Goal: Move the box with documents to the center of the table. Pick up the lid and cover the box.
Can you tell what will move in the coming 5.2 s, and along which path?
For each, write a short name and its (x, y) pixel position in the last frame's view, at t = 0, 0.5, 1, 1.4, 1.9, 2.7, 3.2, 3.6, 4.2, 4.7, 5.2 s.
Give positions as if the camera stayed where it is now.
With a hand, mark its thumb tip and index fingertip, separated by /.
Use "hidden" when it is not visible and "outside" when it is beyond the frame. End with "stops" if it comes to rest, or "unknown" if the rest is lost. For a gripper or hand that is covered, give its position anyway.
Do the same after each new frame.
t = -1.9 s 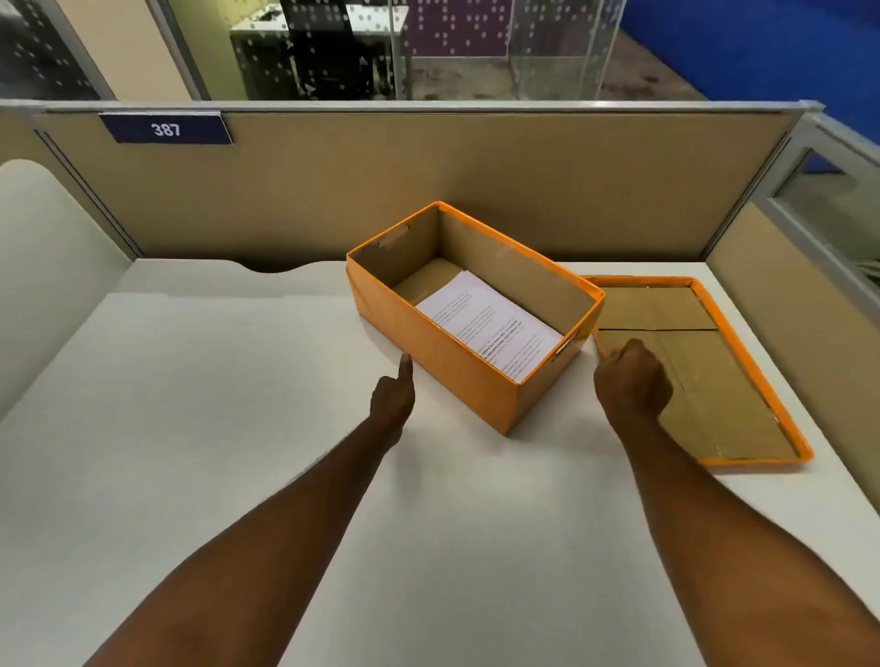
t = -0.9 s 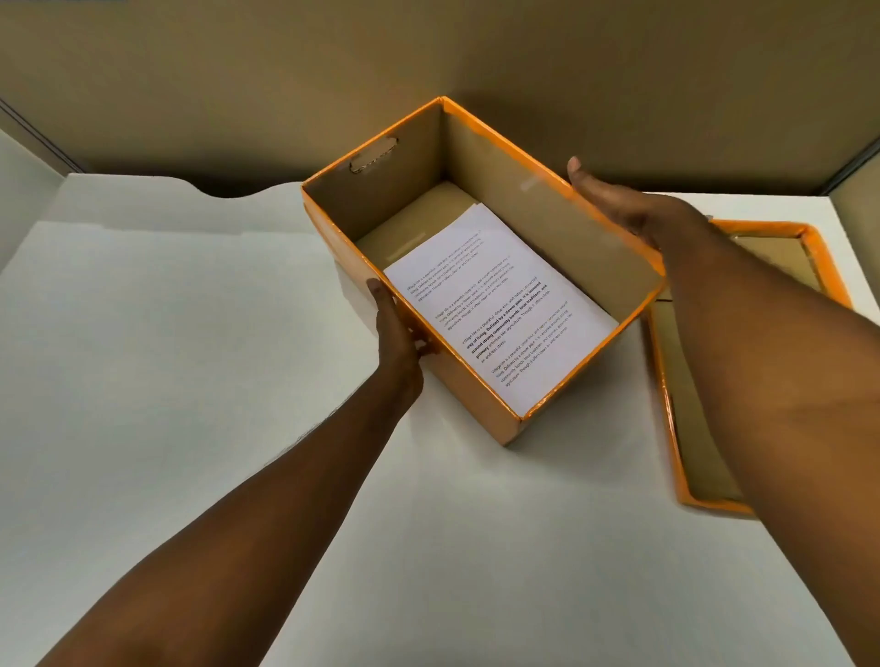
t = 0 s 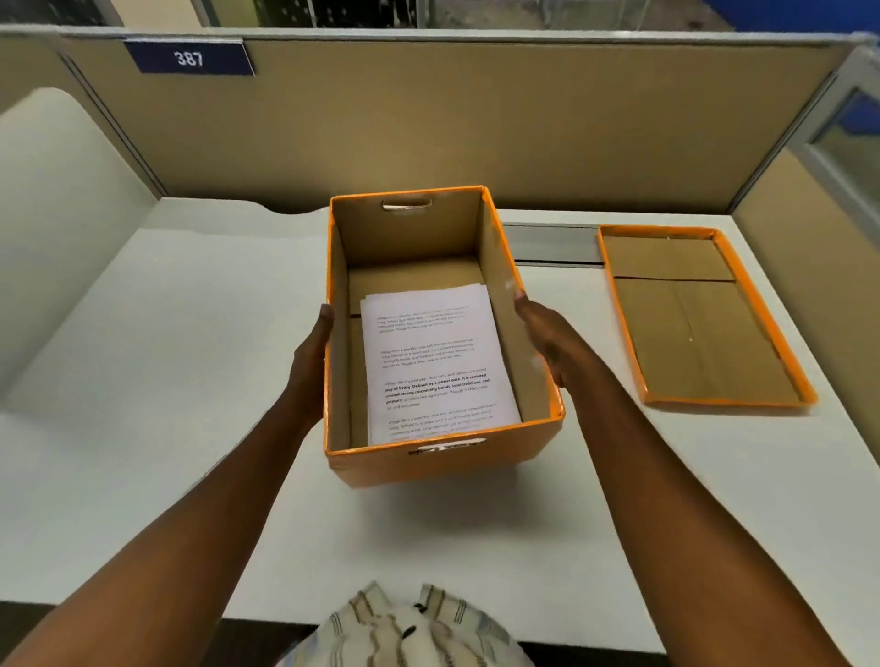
orange cardboard box with documents: (433, 334) (410, 392) (410, 404) (395, 540) stops
orange box lid: (694, 314) (694, 314) (694, 314) (694, 314) (694, 314) (685, 321) (688, 323) (574, 289) (414, 304) (394, 143) (391, 225)
left hand: (333, 312)/(363, 324) (317, 363)/(339, 370) (314, 378)/(336, 385) (317, 340)/(305, 328) (621, 304)/(612, 327) (633, 309)/(610, 328) (593, 306)/(589, 321) (457, 263)/(464, 274) (325, 270)/(295, 265) (533, 47)/(475, 113) (301, 163)/(308, 168)
right hand: (516, 289)/(518, 307) (496, 364)/(502, 374) (492, 383)/(499, 387) (533, 371)/(518, 407) (691, 317)/(699, 339) (753, 334)/(771, 333) (772, 338)/(781, 328) (671, 310)/(683, 304) (514, 325)/(528, 311) (430, 179)/(462, 126) (477, 200)/(525, 198)

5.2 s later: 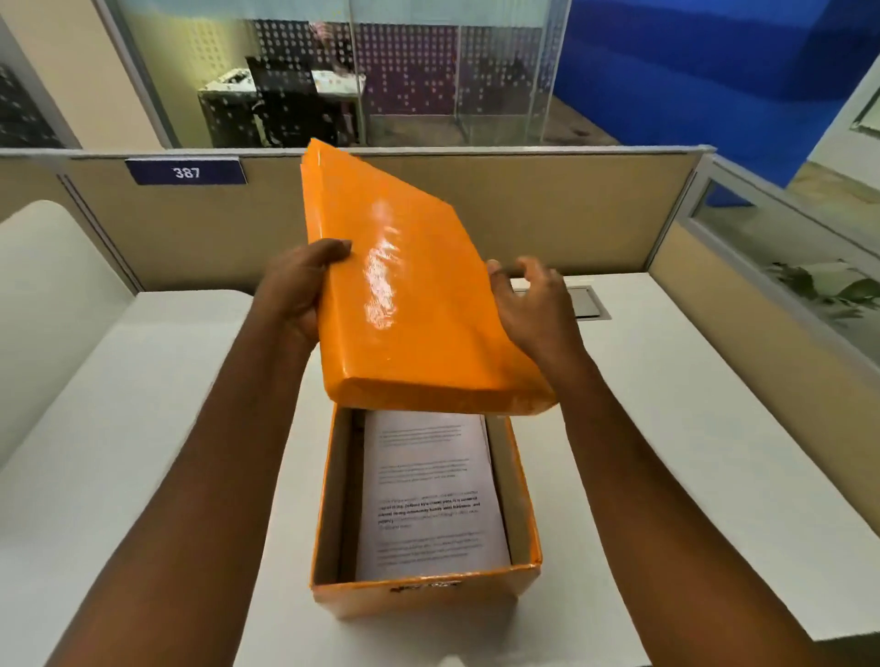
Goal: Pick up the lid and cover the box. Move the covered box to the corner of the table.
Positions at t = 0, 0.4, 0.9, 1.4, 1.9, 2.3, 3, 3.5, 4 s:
orange box lid: (419, 296) (427, 356) (425, 444) (424, 439) (424, 436) (421, 438) (428, 439) (429, 445) (424, 432)
left hand: (351, 253)/(347, 256) (347, 330)/(334, 323) (334, 426)/(326, 407) (342, 424)/(334, 408) (348, 420)/(346, 406) (348, 423)/(326, 407) (365, 383)/(347, 357) (363, 384)/(345, 358) (336, 390)/(346, 396)
right hand: (490, 272)/(518, 269) (507, 347)/(518, 353) (503, 448)/(515, 438) (497, 442)/(509, 436) (492, 437)/(515, 410) (492, 441)/(514, 410) (460, 380)/(482, 354) (458, 380)/(482, 353) (497, 384)/(518, 364)

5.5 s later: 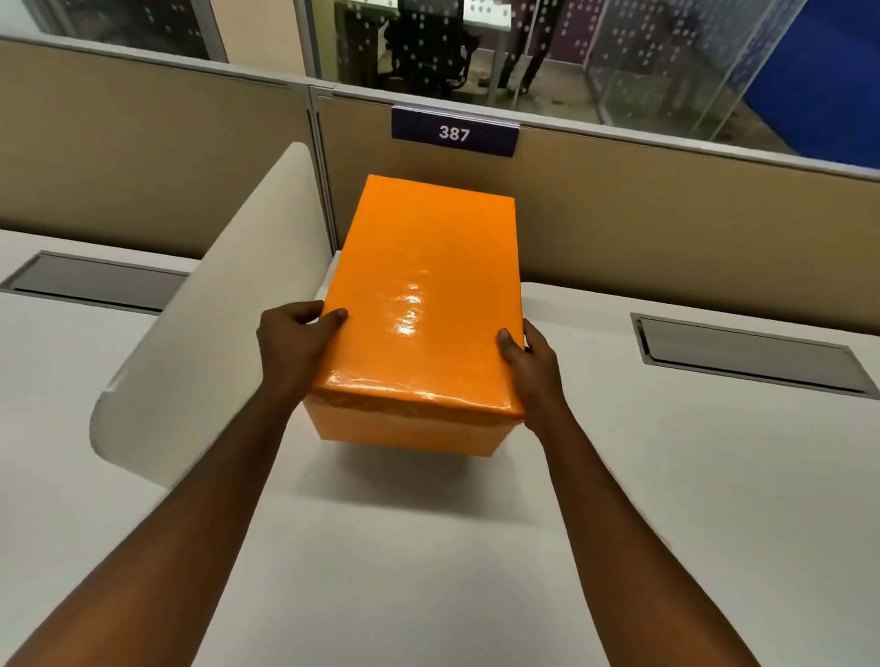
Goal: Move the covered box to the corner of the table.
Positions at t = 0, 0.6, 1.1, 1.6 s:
orange cardboard box with documents: (410, 429) (349, 386) stops
orange box lid: (426, 292) (366, 270) stops
left hand: (343, 308)/(324, 300) (286, 286)/(271, 281) (310, 296)/(296, 287) (315, 293)/(299, 282)
right hand: (506, 327)/(518, 318) (432, 299)/(450, 295) (422, 298)/(441, 295) (422, 292)/(450, 298)

